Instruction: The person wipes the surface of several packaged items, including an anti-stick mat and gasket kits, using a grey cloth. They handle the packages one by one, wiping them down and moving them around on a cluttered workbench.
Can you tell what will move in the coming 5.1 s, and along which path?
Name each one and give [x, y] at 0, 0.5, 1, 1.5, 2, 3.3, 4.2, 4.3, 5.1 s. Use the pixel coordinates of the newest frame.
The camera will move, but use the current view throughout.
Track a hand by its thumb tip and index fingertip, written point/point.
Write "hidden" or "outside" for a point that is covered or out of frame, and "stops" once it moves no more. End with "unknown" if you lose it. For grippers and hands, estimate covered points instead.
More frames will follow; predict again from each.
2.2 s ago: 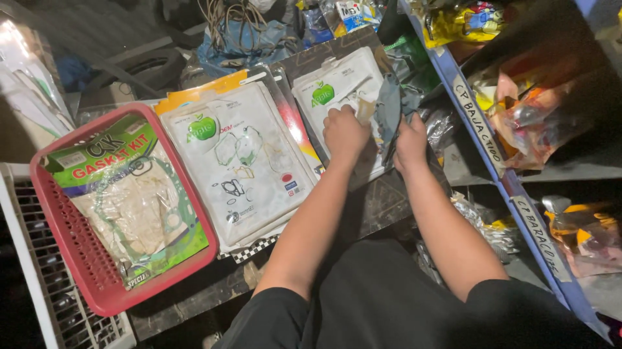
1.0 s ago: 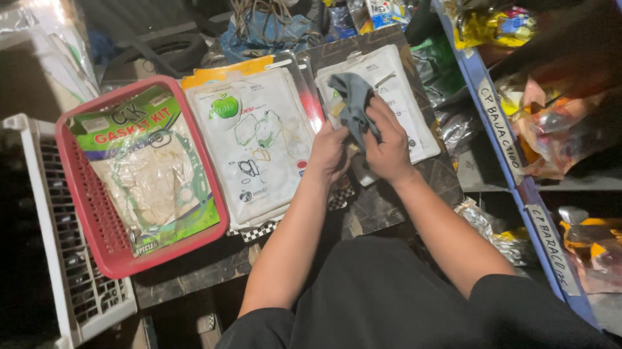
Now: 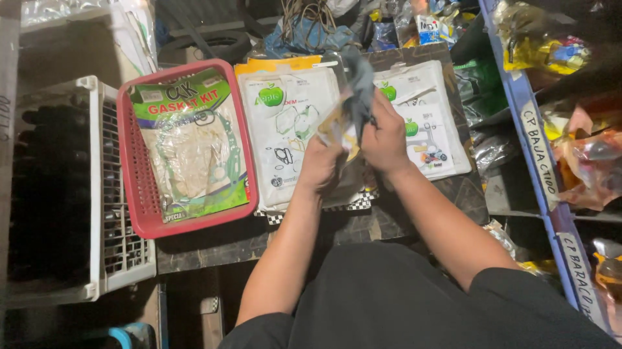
grey cloth: [359, 89] [354, 86] [384, 80] [344, 116] [375, 96] [366, 121] [387, 107] [370, 123] [334, 135]
small clear packet with yellow gasket: [339, 124] [338, 120] [338, 113] [328, 100] [342, 108] [337, 113] [349, 129] [345, 131] [312, 119]
left hand: [344, 155]/[345, 132] [344, 150]/[344, 129] [323, 147]/[321, 123] [336, 112]/[336, 89] [330, 122]/[334, 108] [324, 114]/[336, 111] [327, 120]/[315, 99] [326, 118]/[311, 99] [302, 127]/[289, 108]
right hand: [372, 118]/[355, 93] [332, 136]/[348, 93] [382, 88]/[376, 83] [345, 125]/[349, 106] [387, 110]/[374, 81] [370, 113]/[373, 106] [390, 95]/[394, 97] [364, 118]/[371, 111] [334, 120]/[346, 118]

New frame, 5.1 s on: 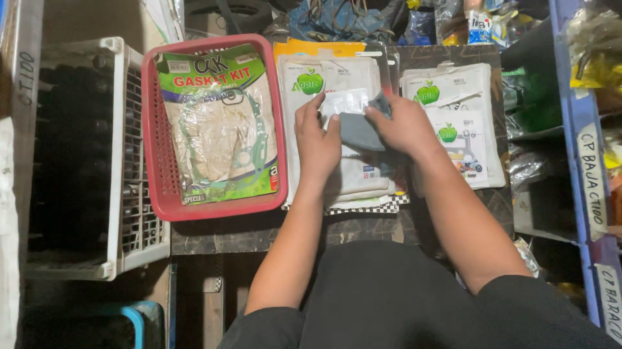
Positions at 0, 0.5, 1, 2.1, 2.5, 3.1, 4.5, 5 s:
grey cloth: [365, 128] [372, 124] [431, 136] [459, 155] [468, 139] [384, 123] [385, 156] [392, 134]
small clear packet with yellow gasket: [347, 109] [337, 118] [329, 121] stops
small white Apple packet with motorcycle picture: [457, 147] [457, 147] [457, 147] [464, 131] [453, 129] [379, 117] [397, 120] [402, 124]
left hand: [336, 116]/[324, 93] [350, 125]/[341, 109] [393, 119]/[382, 98] [451, 131]/[422, 109] [429, 120]/[426, 107] [362, 116]/[366, 111] [367, 110]/[377, 98] [373, 111]/[384, 103]
right hand: [369, 112]/[380, 110] [380, 117]/[383, 109] [447, 133]/[447, 126] [469, 152]/[476, 143] [484, 135]/[489, 124] [375, 152]/[385, 115] [395, 160]/[387, 159] [406, 143]/[394, 134]

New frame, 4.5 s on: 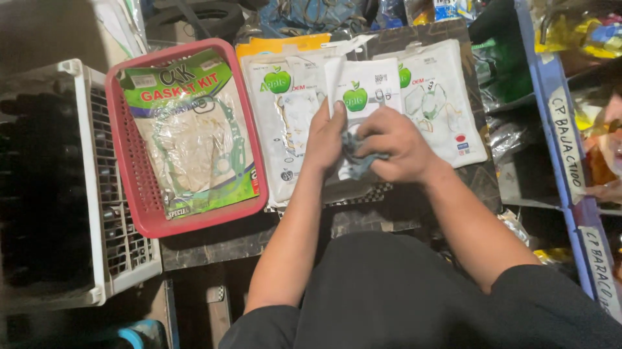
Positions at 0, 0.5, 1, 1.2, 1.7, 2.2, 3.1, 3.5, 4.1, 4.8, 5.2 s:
grey cloth: [358, 153] [362, 130] [396, 103] [395, 111] [375, 147] [349, 99] [360, 105] [432, 103] [344, 119] [367, 97] [374, 73]
small white Apple packet with motorcycle picture: [364, 116] [369, 119] [374, 114] [374, 113] [369, 112] [367, 114] [365, 116] [383, 98] [365, 113] [356, 124] [359, 128]
left hand: [337, 109]/[345, 96] [342, 109]/[353, 100] [360, 128]/[359, 106] [358, 127]/[358, 105] [357, 126]/[356, 106] [349, 118]/[348, 105] [355, 126]/[352, 103] [391, 101]/[341, 62] [336, 122]/[368, 104] [327, 118]/[352, 90] [341, 117]/[374, 103]
right hand: [368, 156]/[360, 155] [377, 137]/[364, 130] [412, 115]/[396, 102] [410, 117]/[397, 109] [388, 150]/[371, 144] [359, 138]/[350, 103] [380, 124]/[359, 106] [413, 100]/[422, 103] [348, 154]/[336, 125] [384, 118]/[365, 102] [375, 111]/[370, 83]

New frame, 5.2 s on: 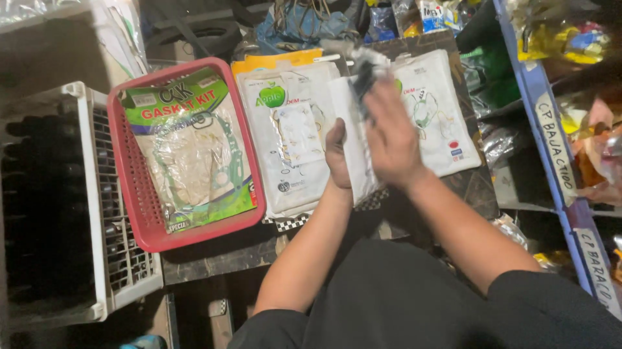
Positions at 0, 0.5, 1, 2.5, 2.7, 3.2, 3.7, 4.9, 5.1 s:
grey cloth: [365, 82] [364, 107] [337, 121] [357, 93] [344, 130] [377, 72] [344, 134] [356, 135] [387, 148]
small white Apple packet with motorcycle picture: [354, 136] [353, 133] [360, 122] [361, 136] [354, 128] [360, 143] [340, 124] [303, 141] [306, 143]
left hand: [336, 125]/[368, 110] [324, 123]/[360, 106] [328, 116]/[351, 107] [325, 122]/[356, 105] [312, 129]/[342, 109] [336, 127]/[370, 116] [299, 119]/[355, 92] [351, 132]/[308, 115] [384, 136]/[348, 113]
right hand: [368, 119]/[361, 93] [379, 133]/[365, 112] [350, 155]/[336, 131] [370, 130]/[354, 103] [372, 150]/[345, 137] [375, 114]/[388, 67] [360, 170]/[346, 137] [349, 134]/[350, 126] [382, 139]/[388, 123]

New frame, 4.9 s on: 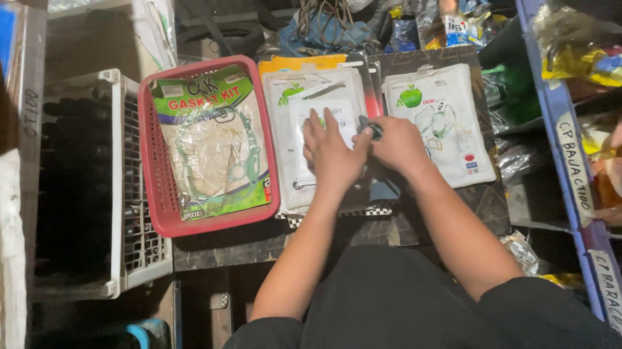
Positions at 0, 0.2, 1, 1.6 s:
grey cloth: [372, 136] [402, 152] [446, 140] [448, 146]
large white Apple gasket kit packet: [437, 128] [437, 128] [437, 128] [451, 113]
left hand: [369, 131]/[327, 112] [401, 138]/[367, 113] [442, 135]/[394, 119] [425, 135]/[407, 116]
right hand: [366, 134]/[367, 127] [398, 142]/[404, 127] [445, 141]/[469, 120] [446, 135]/[469, 120]

